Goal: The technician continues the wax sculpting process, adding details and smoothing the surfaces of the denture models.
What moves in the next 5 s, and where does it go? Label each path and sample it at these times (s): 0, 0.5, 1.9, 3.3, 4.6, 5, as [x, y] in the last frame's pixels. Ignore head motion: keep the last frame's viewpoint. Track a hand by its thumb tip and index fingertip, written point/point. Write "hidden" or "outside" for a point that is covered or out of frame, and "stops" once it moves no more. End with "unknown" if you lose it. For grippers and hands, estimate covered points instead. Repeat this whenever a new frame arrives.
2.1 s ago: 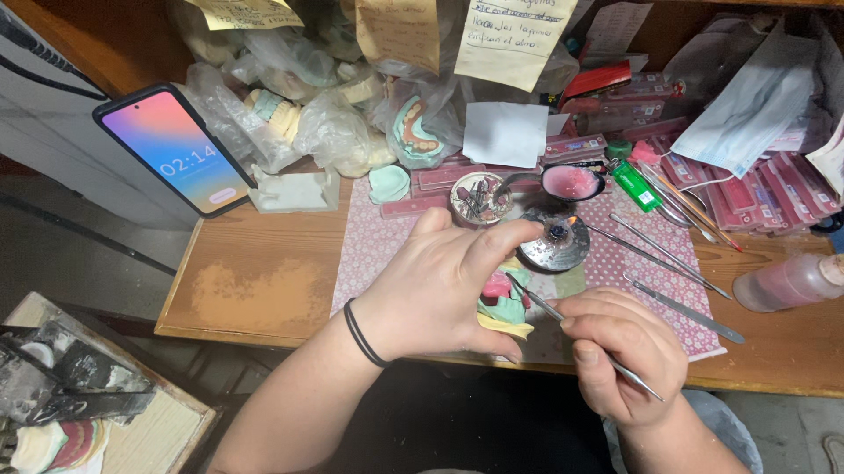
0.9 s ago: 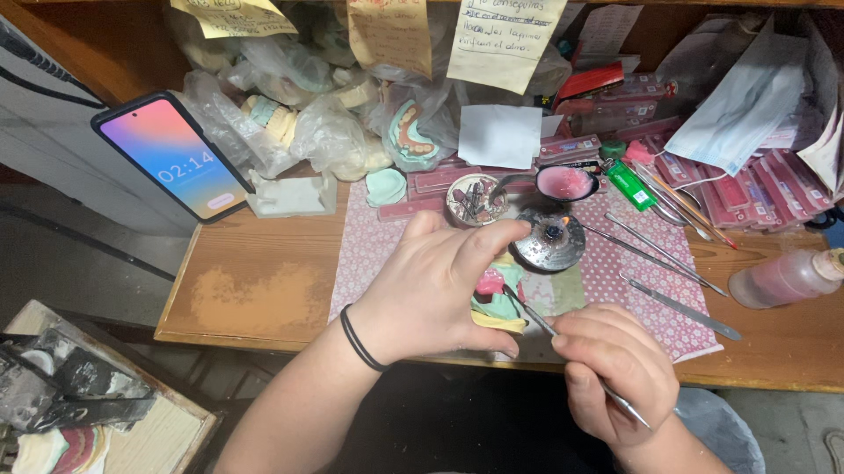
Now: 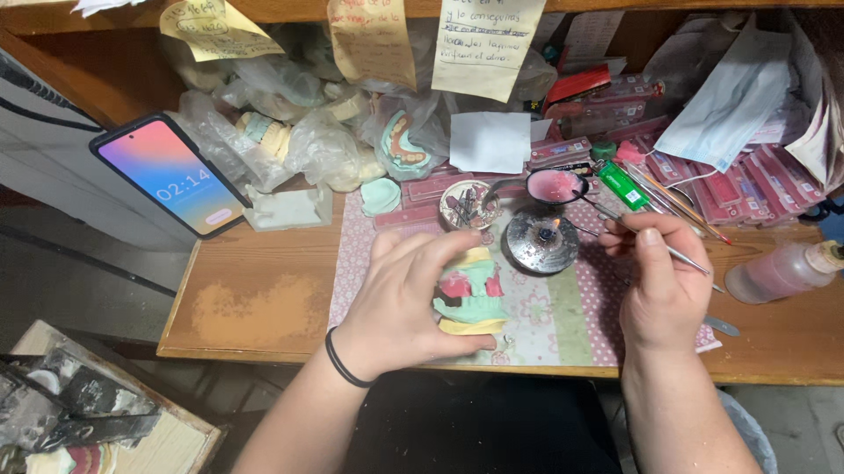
green and yellow denture model with pink wax on a hinged articulator: [471, 292] [464, 306] [475, 308] [470, 309] [465, 314] [464, 314]
metal wax carving tool: [646, 238] [565, 285] [542, 318] [628, 225] [577, 283] [571, 302]
left hand: [493, 347]/[476, 240] [484, 355]/[448, 275] [489, 348]/[470, 269] stops
right hand: [645, 228]/[631, 223] [529, 333]/[544, 307] [489, 354]/[521, 338] [643, 215]/[621, 217] [574, 284]/[559, 285] [568, 302]/[557, 304]

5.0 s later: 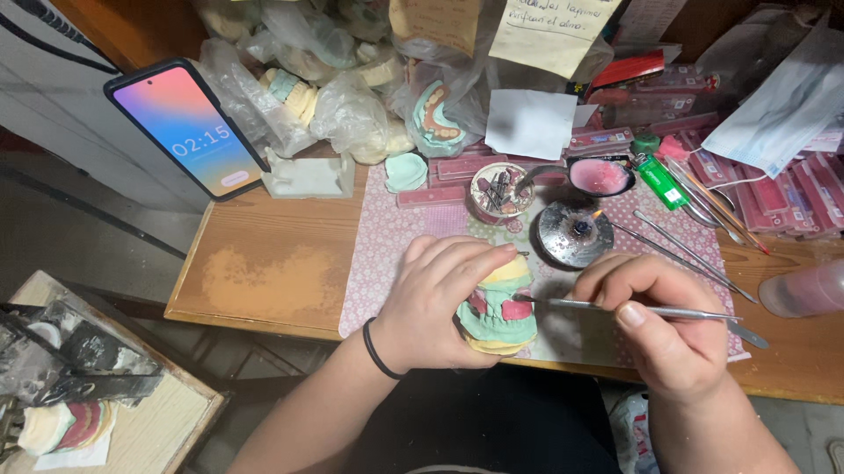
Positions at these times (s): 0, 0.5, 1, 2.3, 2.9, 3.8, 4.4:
green and yellow denture model with pink wax on a hinged articulator: [498, 308] [496, 307] [498, 304] [494, 290] [490, 288] stops
metal wax carving tool: [626, 308] [623, 324] [717, 257] [654, 267] hidden hidden hidden
left hand: [509, 350]/[509, 254] [512, 350]/[508, 257] [512, 348]/[504, 253] [509, 331]/[488, 243] [507, 333]/[483, 236] [504, 336]/[483, 236] [501, 336]/[483, 235]
right hand: [626, 308]/[608, 308] [617, 320]/[600, 322] [707, 244]/[680, 243] [659, 275]/[653, 266] [585, 278]/[573, 249] [573, 280]/[578, 260] [571, 281]/[583, 271]

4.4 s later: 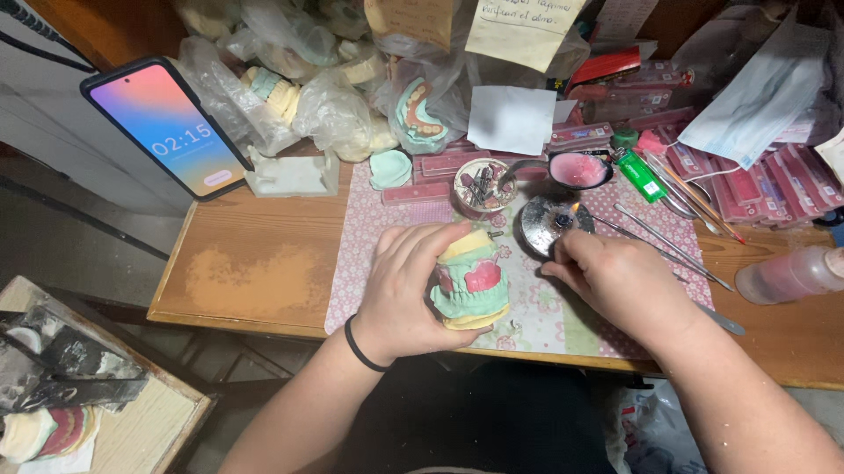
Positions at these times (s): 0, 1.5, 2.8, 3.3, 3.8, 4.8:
green and yellow denture model with pink wax on a hinged articulator: [471, 280] [468, 279] [136, 362] [102, 426] [263, 328] [402, 275]
left hand: [485, 326]/[465, 226] [486, 323]/[463, 231] [196, 402]/[44, 324] [203, 447]/outside [313, 364]/[216, 277] [381, 285]/[400, 227]
right hand: [555, 272]/[565, 262] [604, 161]/[593, 147] [332, 322]/[373, 231] [201, 335]/[204, 286] [341, 328]/[314, 271] [411, 320]/[407, 253]

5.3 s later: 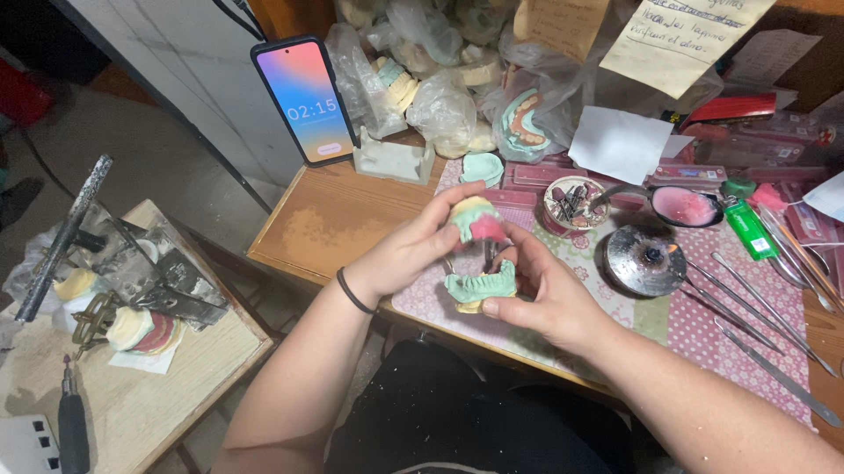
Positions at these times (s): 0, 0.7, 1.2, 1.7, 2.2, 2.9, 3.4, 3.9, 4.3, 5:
left hand: [458, 231]/[483, 188] [462, 234]/[457, 165] [458, 227]/[456, 169] [457, 232]/[454, 171] [463, 235]/[456, 173] [463, 235]/[465, 177] [475, 249]/[491, 216] stops
right hand: [481, 312]/[493, 226] [481, 318]/[501, 225] [479, 318]/[502, 224] [481, 317]/[503, 222] [486, 333]/[506, 223] [484, 328]/[508, 220] [483, 321]/[496, 228] stops

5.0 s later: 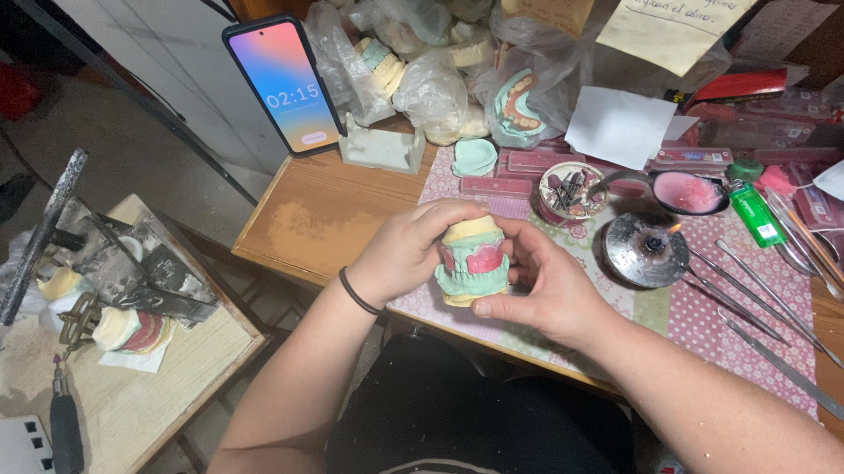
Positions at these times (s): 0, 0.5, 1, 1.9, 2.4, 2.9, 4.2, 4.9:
green and yellow denture model with pink wax on a hinged articulator: [473, 261] [471, 262] [471, 261] [472, 262] [473, 260] [478, 262] [464, 262] [539, 296]
translucent pink torch bottle with metal nozzle: hidden hidden hidden hidden hidden outside outside [703, 341]
left hand: [460, 239]/[479, 212] [452, 234]/[485, 211] [454, 237]/[485, 210] [458, 243]/[486, 210] [452, 242]/[489, 205] [444, 276]/[474, 207] [460, 315]/[458, 210] [524, 341]/[540, 246]
right hand: [469, 317]/[485, 223] [467, 319]/[485, 225] [470, 318]/[484, 222] [469, 317]/[484, 223] [470, 317]/[486, 222] [470, 321]/[483, 225] [724, 355]/[708, 335] [693, 373]/[764, 327]

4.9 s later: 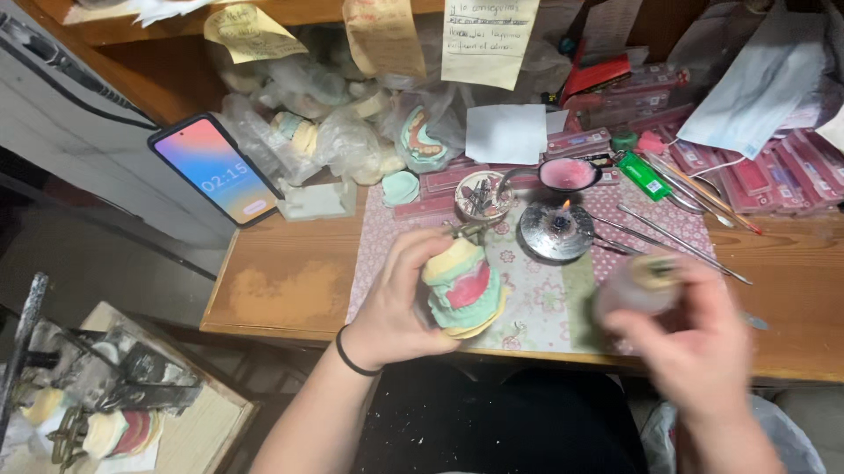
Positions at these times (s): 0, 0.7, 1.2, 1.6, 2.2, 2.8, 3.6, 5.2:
green and yellow denture model with pink wax on a hinged articulator: [463, 287] [467, 298] [456, 289] [460, 287] [464, 291] [454, 278] [435, 263] [386, 259]
translucent pink torch bottle with metal nozzle: [638, 291] [537, 308] [553, 306] [530, 308] [543, 303] outside [785, 269] hidden
left hand: [466, 330]/[447, 246] [470, 339]/[456, 256] [474, 337]/[443, 236] [489, 351]/[455, 217] [486, 361]/[463, 214] [462, 327]/[425, 235] [453, 315]/[423, 226] [369, 295]/[360, 272]
right hand: [611, 318]/[653, 263] [524, 337]/[540, 275] [533, 344]/[559, 274] [502, 345]/[523, 281] [522, 336]/[539, 277] [816, 268]/outside [768, 285]/[749, 304] [529, 249]/[517, 234]

